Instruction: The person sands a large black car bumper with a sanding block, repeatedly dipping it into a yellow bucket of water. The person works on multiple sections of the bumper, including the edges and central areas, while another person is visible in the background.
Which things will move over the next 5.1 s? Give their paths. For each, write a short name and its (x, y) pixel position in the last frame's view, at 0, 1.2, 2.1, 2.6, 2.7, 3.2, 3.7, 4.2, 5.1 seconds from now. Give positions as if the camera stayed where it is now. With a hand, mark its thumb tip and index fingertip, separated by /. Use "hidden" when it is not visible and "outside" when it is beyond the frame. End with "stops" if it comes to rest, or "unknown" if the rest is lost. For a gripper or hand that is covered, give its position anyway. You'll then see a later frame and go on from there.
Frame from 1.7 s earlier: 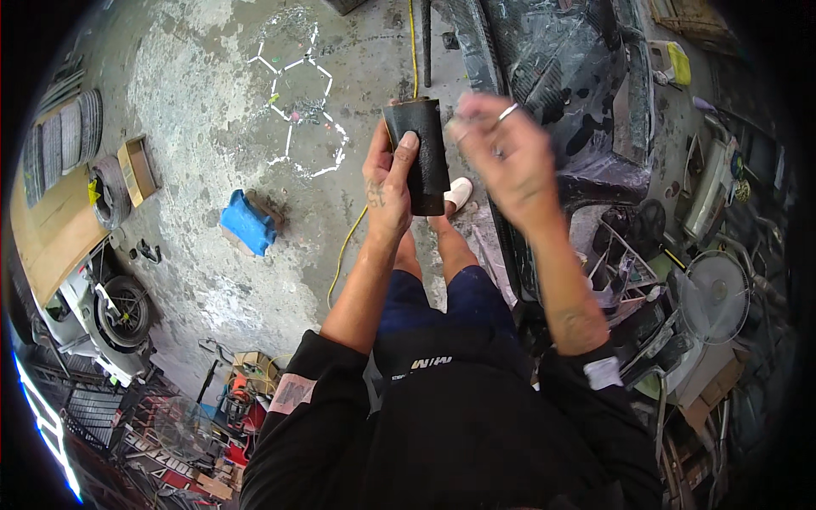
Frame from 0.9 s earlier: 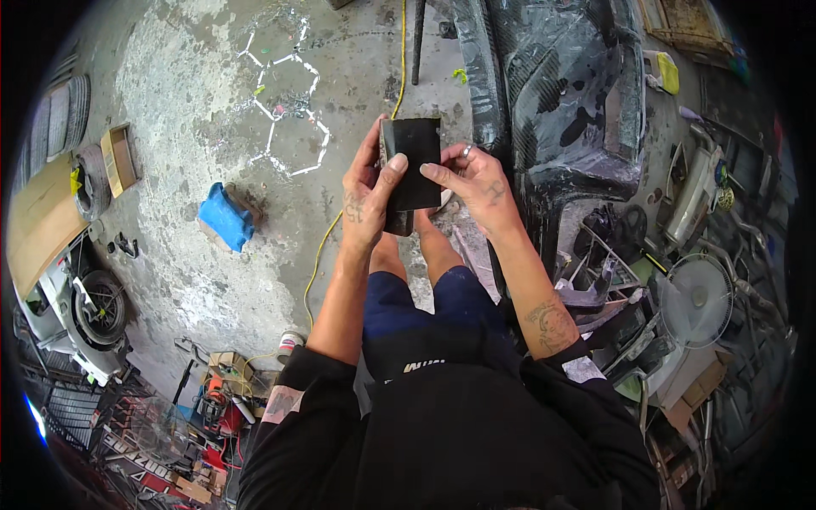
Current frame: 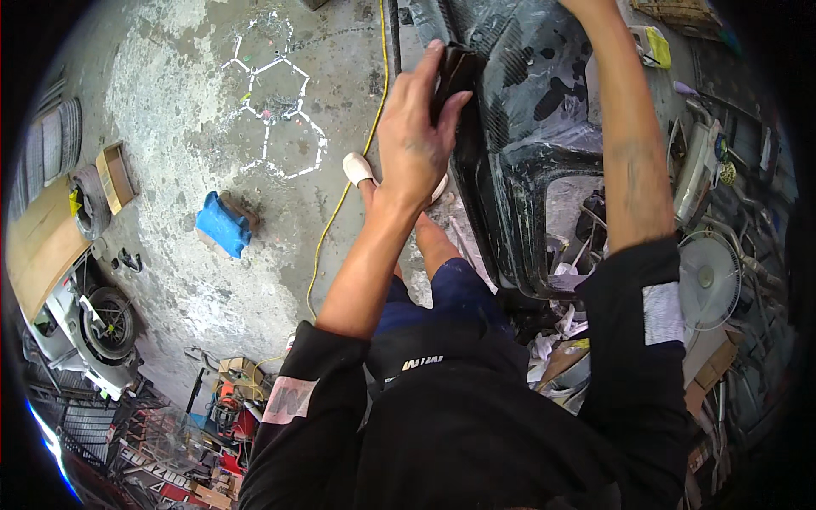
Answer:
sanding block wrapped in black sandpaper: (454, 79) (470, 94) (461, 105) (455, 109) (467, 131) (466, 77) (450, 105) (469, 83) (457, 62)
left hand: (463, 95)/(431, 38) (465, 109)/(465, 52) (457, 115)/(465, 63) (455, 121)/(458, 68) (465, 144)/(474, 96) (459, 97)/(464, 42) (449, 113)/(449, 64) (463, 101)/(473, 45) (455, 82)/(455, 25)

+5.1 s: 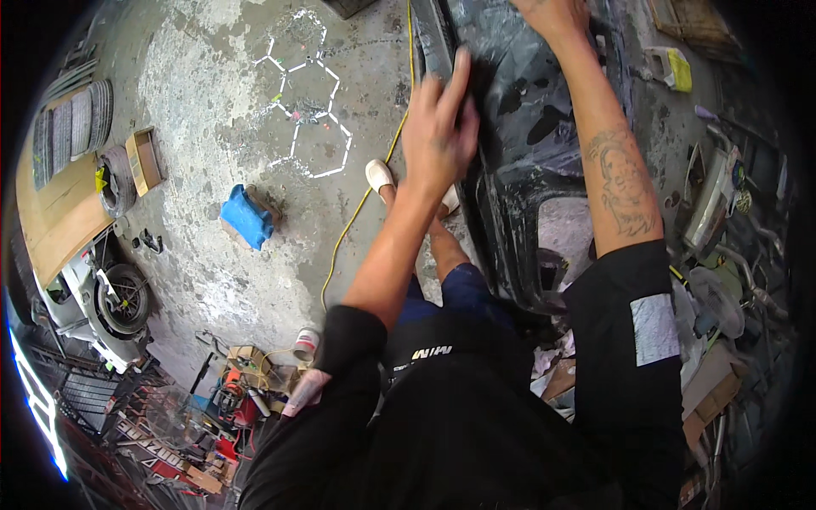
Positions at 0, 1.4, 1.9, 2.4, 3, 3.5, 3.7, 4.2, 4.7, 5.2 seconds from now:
sanding block wrapped in black sandpaper: (467, 89) (426, 16) (468, 122) (459, 115) (448, 82) (466, 164) (416, 11) (442, 49) (453, 132) outside
left hand: (465, 107)/(465, 55) (437, 28)/outside (470, 133)/(465, 88) (466, 128)/(449, 82) (459, 99)/(434, 56) (472, 178)/(458, 137) (434, 31)/outside (453, 63)/(428, 17) (453, 151)/(438, 109) outside
right hand: outside outside outside outside outside outside outside outside outside (522, 1)/(547, 7)

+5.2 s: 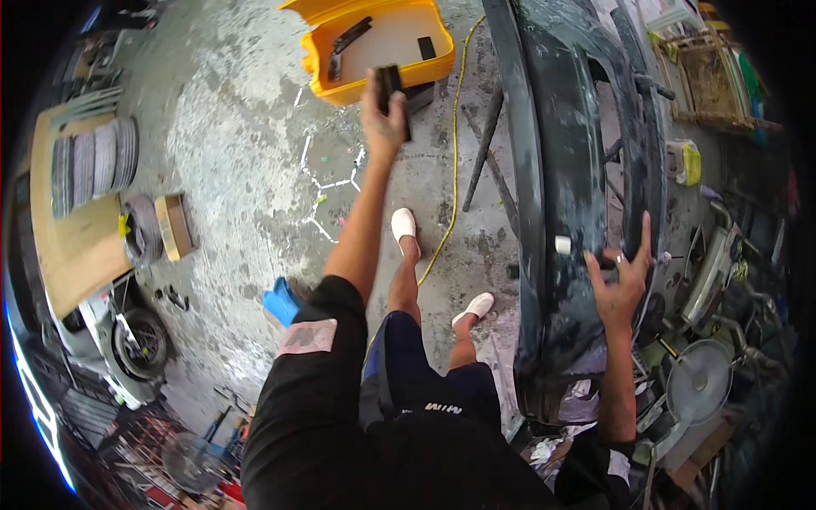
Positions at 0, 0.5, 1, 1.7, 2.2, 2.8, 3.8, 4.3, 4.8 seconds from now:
sanding block wrapped in black sandpaper: (393, 99) hidden hidden (520, 286) (525, 362) (514, 301) (531, 355) (518, 335) (519, 331)
left hand: (401, 94)/(372, 70) (366, 52)/(372, 35) (444, 96)/(426, 52) (522, 286)/(526, 266) (522, 360)/(533, 354) (516, 299)/(509, 289) (533, 352)/(529, 340) (525, 335)/(503, 320) (521, 331)/(509, 317)
right hand: (592, 256)/(608, 262) (592, 276)/(608, 271) (584, 262)/(598, 246) (586, 239)/(603, 210) (593, 245)/(613, 214) (582, 233)/(599, 204) (616, 221)/(611, 207) (595, 215)/(593, 199) (585, 231)/(601, 201)

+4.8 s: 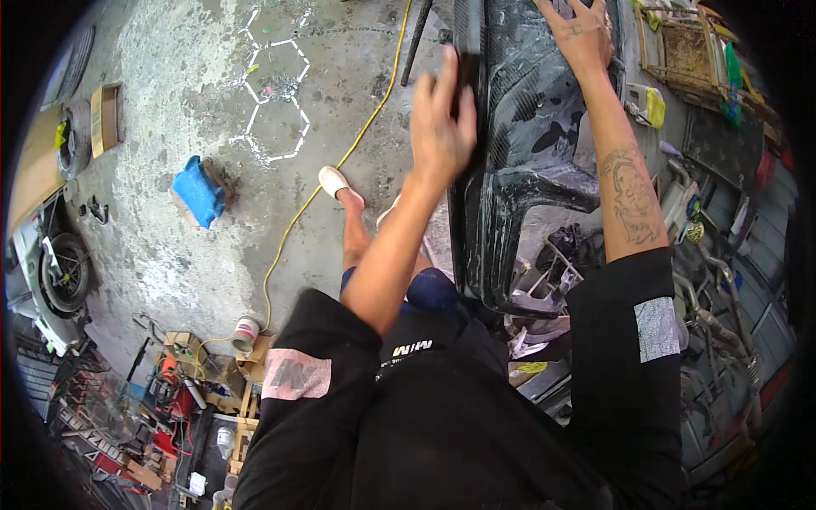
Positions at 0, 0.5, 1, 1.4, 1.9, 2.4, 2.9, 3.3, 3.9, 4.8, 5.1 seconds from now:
sanding block wrapped in black sandpaper: (463, 84) (468, 108) (482, 52) (489, 46) (465, 107) (475, 104) (473, 63) (464, 34) (461, 98) (328, 165) (226, 308)
left hand: (465, 96)/(450, 49) (472, 119)/(460, 76) (464, 72)/(479, 32) (478, 59)/(501, 15) (455, 125)/(469, 85) (462, 120)/(480, 78) (473, 86)/(469, 35) (471, 66)/(462, 19) (467, 106)/(445, 63) (334, 155)/(320, 137) (222, 299)/(211, 289)
right hand: outside (550, 0)/outside outside (544, 2)/outside (546, 2)/outside (555, 4)/outside (551, 3)/outside (550, 2)/outside (560, 10)/outside outside (458, 71)/(478, 24)

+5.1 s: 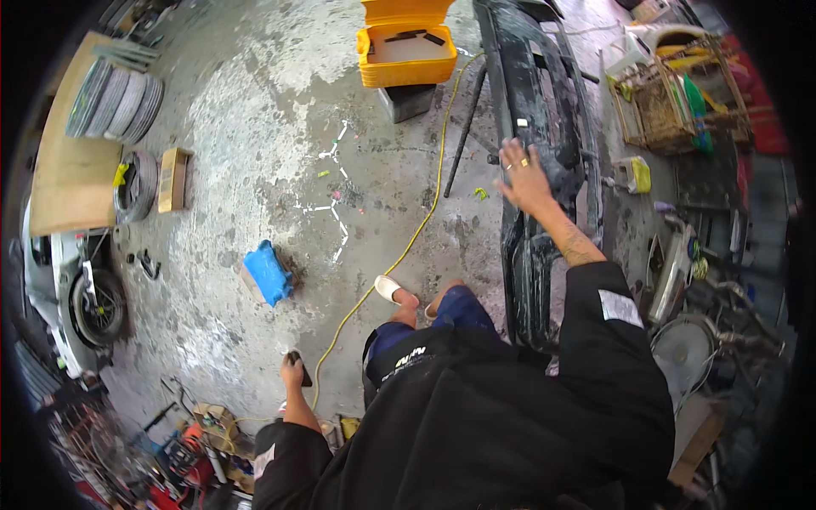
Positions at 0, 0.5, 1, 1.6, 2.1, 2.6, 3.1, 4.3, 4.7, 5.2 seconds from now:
sanding block wrapped in black sandpaper: (300, 368) (313, 318) (330, 134) (406, 41) (395, 68) (504, 110) (448, 77) (479, 62) (452, 29) (379, 16)
left hand: (299, 359)/(287, 351) (317, 310)/(305, 301) (337, 130)/(326, 110) (410, 50)/(409, 46) (392, 70)/(396, 68) (493, 98)/(509, 114) (442, 76)/(457, 75) (467, 55)/(489, 66) (452, 30)/(465, 35) (381, 16)/(390, 16)
right hand: (497, 181)/(505, 150) (476, 213)/(475, 206) (554, 127)/(558, 118) (539, 103)/(571, 97) (547, 95)/(575, 96) (466, 101)/(484, 87) (466, 148)/(504, 149) (472, 80)/(492, 73) (499, 160)/(520, 182) (507, 141)/(521, 164)

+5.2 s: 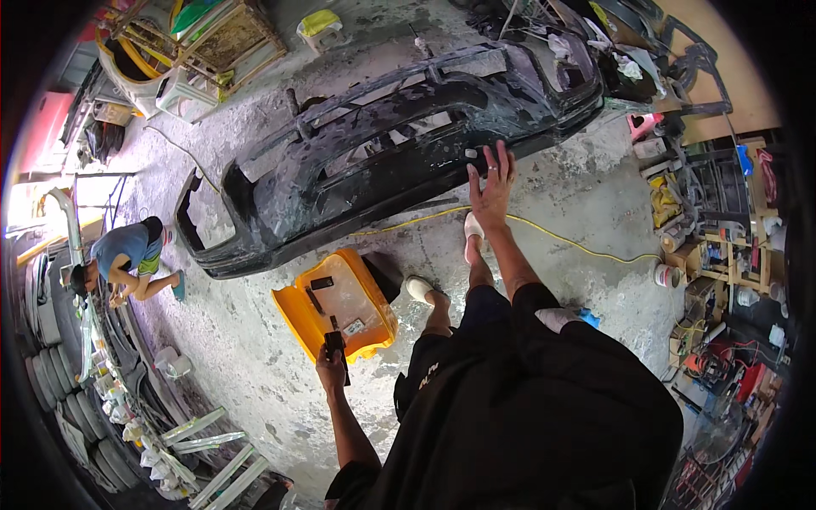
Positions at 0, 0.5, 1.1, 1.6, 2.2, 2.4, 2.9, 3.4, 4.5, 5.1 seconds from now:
sanding block wrapped in black sandpaper: (337, 353) (324, 294) (321, 200) (326, 201) (329, 198) (326, 202) (326, 202) (328, 201) (382, 275) (378, 283)
small white soap bar: (471, 153) (486, 145) (523, 160) (547, 148) (563, 145) (551, 143) (535, 158) (438, 151) (381, 194) (381, 194)
left hand: (337, 351)/(329, 343) (325, 296)/(315, 282) (331, 208)/(313, 191) (333, 207)/(317, 189) (335, 208)/(319, 191) (334, 210)/(318, 193) (335, 209)/(318, 194) (338, 209)/(330, 188) (376, 283)/(366, 252) (378, 292)/(345, 256)
right hand: (472, 163)/(495, 142) (473, 149)/(477, 144) (511, 156)/(514, 153) (536, 143)/(540, 139) (549, 139)/(551, 137) (537, 138)/(540, 134) (524, 154)/(530, 147) (432, 158)/(429, 147) (393, 274)/(399, 261) (397, 275)/(395, 270)

